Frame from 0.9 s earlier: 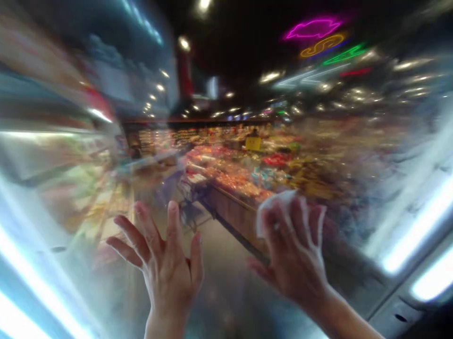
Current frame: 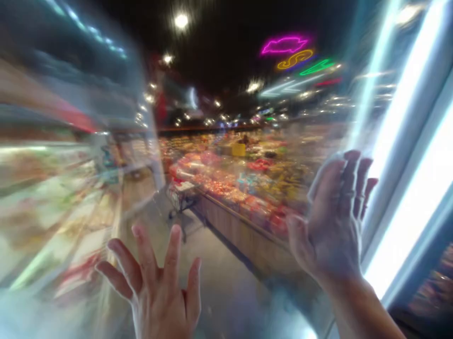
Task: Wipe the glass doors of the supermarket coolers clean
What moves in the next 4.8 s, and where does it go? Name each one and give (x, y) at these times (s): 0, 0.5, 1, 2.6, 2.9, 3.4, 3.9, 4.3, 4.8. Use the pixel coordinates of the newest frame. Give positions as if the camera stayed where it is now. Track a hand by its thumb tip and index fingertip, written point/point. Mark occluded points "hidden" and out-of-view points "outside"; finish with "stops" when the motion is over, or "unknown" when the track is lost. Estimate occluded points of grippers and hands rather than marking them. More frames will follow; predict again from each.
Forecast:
white cleaning wipe: (330, 174) (252, 221) (96, 280) (152, 250) (181, 275) (210, 278) (117, 290) (41, 300) (7, 238)
left hand: (187, 261)/(173, 232) (122, 274)/(96, 244) (71, 289)/(34, 267) (173, 305)/(149, 264) (208, 266)/(215, 247) (209, 261)/(219, 236) (127, 258)/(117, 238) (53, 267)/(20, 248) (42, 241)/outside
right hand: (278, 232)/(330, 190) (210, 257)/(238, 217) (80, 301)/(71, 265) (176, 301)/(156, 277) (239, 259)/(237, 228) (240, 262)/(242, 227) (222, 266)/(233, 239) (195, 253)/(192, 229) (199, 249)/(199, 227)

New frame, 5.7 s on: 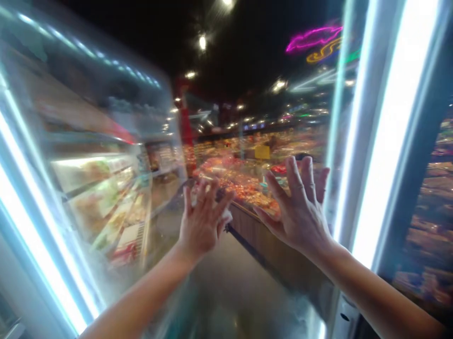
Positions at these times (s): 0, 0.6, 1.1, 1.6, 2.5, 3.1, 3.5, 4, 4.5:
white cleaning wipe: (224, 216) (214, 148) (209, 219) (141, 202) (85, 203) (164, 223) (231, 200) (187, 167) (182, 225)
left hand: (221, 202)/(227, 176) (224, 170)/(225, 137) (207, 200)/(211, 175) (151, 203)/(141, 181) (95, 212)/(75, 194) (167, 217)/(159, 197) (233, 197)/(243, 169) (196, 187)/(190, 157) (183, 223)/(174, 202)
right hand: (254, 203)/(267, 171) (259, 204)/(272, 174) (238, 202)/(240, 171) (206, 215)/(208, 186) (183, 224)/(187, 203) (226, 213)/(234, 189) (279, 200)/(301, 169) (272, 200)/(292, 167) (235, 224)/(253, 195)

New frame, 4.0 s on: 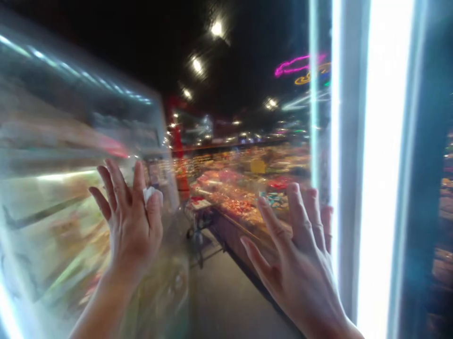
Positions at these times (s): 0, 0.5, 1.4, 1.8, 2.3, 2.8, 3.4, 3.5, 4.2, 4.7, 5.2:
white cleaning wipe: (150, 196) (144, 266) (93, 294) (90, 294) (106, 260) (148, 298) (239, 250) (254, 316) (171, 299) (102, 286) (87, 265)
left hand: (163, 217)/(149, 186) (151, 260)/(134, 236) (110, 277)/(94, 257) (106, 280)/(89, 262) (118, 268)/(96, 249) (161, 276)/(151, 254) (244, 267)/(244, 236) (256, 283)/(260, 250) (175, 277)/(169, 253) (112, 279)/(98, 260) (97, 269)/(76, 250)
right hand: (251, 238)/(264, 203) (209, 266)/(224, 232) (142, 282)/(147, 252) (129, 275)/(121, 254) (133, 277)/(113, 261) (184, 269)/(175, 249) (267, 274)/(268, 252) (268, 276)/(272, 252) (198, 277)/(195, 253) (143, 274)/(130, 255) (119, 269)/(102, 249)

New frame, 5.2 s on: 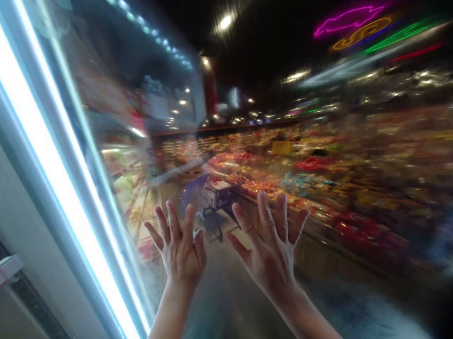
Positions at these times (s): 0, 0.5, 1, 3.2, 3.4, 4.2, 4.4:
white cleaning wipe: (195, 234) (283, 278) (372, 227) hidden (286, 204) hidden hidden
left hand: (196, 238)/(190, 218) (268, 250)/(276, 227) (358, 237)/(397, 207) (206, 224)/(202, 196) (206, 216)/(201, 186) (181, 185)/(177, 149) (175, 186)/(167, 150)
right hand: (229, 238)/(239, 216) (285, 251)/(301, 229) (376, 234)/(424, 213) unknown

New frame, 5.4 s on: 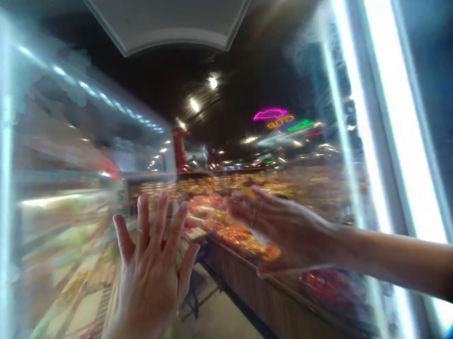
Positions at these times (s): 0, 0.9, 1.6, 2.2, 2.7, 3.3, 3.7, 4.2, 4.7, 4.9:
white cleaning wipe: hidden hidden (118, 287) (207, 252) (270, 227) (304, 271) (259, 277) hidden hidden hidden
left hand: (192, 242)/(186, 204) (209, 241)/(213, 205) (86, 285)/(71, 252) (100, 307)/(79, 277) (202, 303)/(207, 271) (225, 322)/(220, 285) outside/(174, 307) outside/(130, 306) outside/(86, 309) outside/(92, 308)
right hand: (256, 267)/(232, 205) (276, 243)/(258, 222) (119, 262)/(90, 241) (169, 290)/(140, 274) (265, 253)/(273, 219) (290, 283)/(305, 246) (251, 297)/(262, 261) (179, 310)/(179, 279) (115, 324)/(103, 288) outside/(118, 304)

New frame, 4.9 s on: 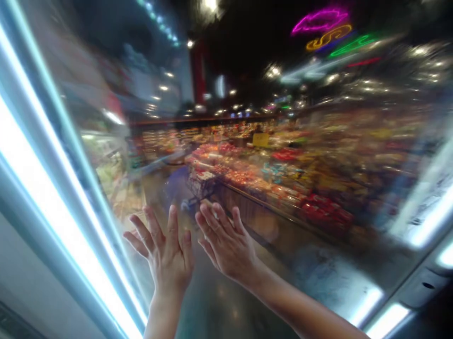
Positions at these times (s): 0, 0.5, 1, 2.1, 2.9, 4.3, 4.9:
white cleaning wipe: hidden (362, 198) (402, 190) hidden (316, 241) (249, 216) hidden
left hand: (182, 231)/(171, 209) (291, 219)/(315, 191) (358, 214)/(413, 186) unknown
right hand: (201, 230)/(194, 206) (341, 202)/(393, 174) (366, 199)/(440, 170) (200, 268)/(185, 244) (307, 253)/(298, 231) (237, 235)/(246, 210) (228, 258)/(213, 249)

